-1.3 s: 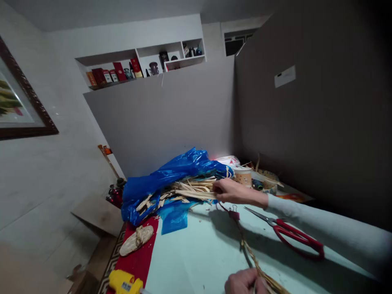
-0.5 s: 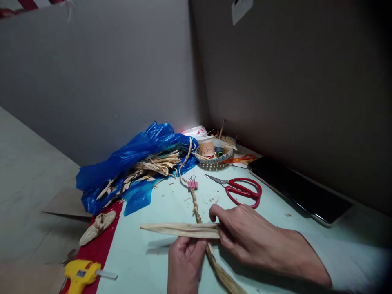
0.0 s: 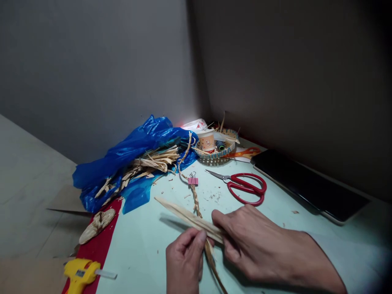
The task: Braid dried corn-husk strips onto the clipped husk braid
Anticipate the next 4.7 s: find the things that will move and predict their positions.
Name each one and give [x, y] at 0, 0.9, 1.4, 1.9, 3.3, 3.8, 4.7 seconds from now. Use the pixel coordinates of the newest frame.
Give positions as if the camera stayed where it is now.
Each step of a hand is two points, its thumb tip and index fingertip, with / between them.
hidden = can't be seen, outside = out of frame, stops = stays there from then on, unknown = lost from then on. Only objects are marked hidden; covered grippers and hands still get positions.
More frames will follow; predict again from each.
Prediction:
wide dried corn husk: [195, 220] [208, 228] [210, 231] [208, 230] [212, 230] [209, 227] [213, 235]
corn-husk braid with pink clip: [197, 204] [197, 205] [197, 203] [197, 202] [193, 189] [196, 199] [198, 201]
left hand: [209, 230]/[211, 243] [210, 231]/[208, 247] [211, 231]/[207, 244] [211, 232]/[206, 248] [215, 235]/[214, 236] [215, 236]/[214, 234] [216, 238]/[215, 229]
right hand: [224, 240]/[224, 238] [216, 231]/[221, 239] [216, 248]/[215, 234] [220, 228]/[216, 228] [217, 251]/[221, 252] [218, 236]/[215, 225] [218, 242]/[210, 230]

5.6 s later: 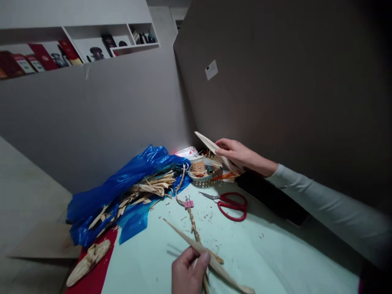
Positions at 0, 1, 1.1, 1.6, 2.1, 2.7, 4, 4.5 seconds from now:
wide dried corn husk: [216, 150] [221, 169] stops
narrow corn-husk strip: [208, 256] [215, 247] [217, 242] [218, 259] [229, 282] outside hidden hidden
left hand: [210, 251]/[211, 257] [201, 243]/[200, 246] [203, 244]/[201, 247] [206, 244]/[205, 250] [204, 243]/[202, 255] [208, 245]/[208, 250] [212, 247]/[212, 256] [205, 250]/[209, 258]
right hand: [218, 153]/[215, 151] [217, 242]/[226, 257] [212, 243]/[220, 252] [218, 256]/[224, 269] [212, 258]/[222, 255] [219, 249]/[224, 263] [214, 260]/[218, 268] [219, 269]/[215, 280]

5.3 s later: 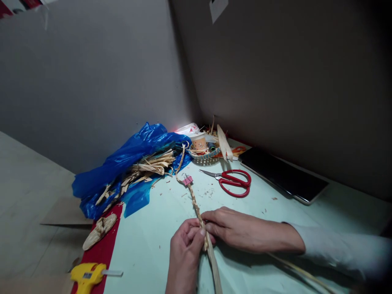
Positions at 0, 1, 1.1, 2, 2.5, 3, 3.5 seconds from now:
left hand: [209, 224]/[205, 226] [216, 245]/[223, 247] [220, 250]/[225, 241] [212, 226]/[215, 240] [215, 226]/[219, 244] [210, 227]/[214, 227] [209, 231]/[207, 226]
right hand: [203, 229]/[206, 240] [204, 231]/[211, 249] [203, 233]/[208, 249] [212, 228]/[216, 243] [222, 249]/[220, 255] [220, 257]/[211, 252] [202, 234]/[209, 244]

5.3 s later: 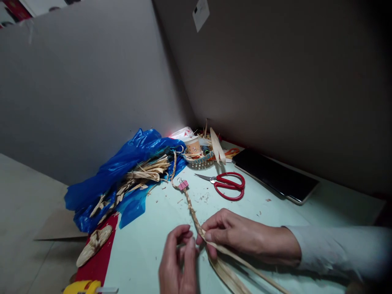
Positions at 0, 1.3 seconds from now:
right hand: [200, 238]/[211, 256] [212, 241]/[222, 250]

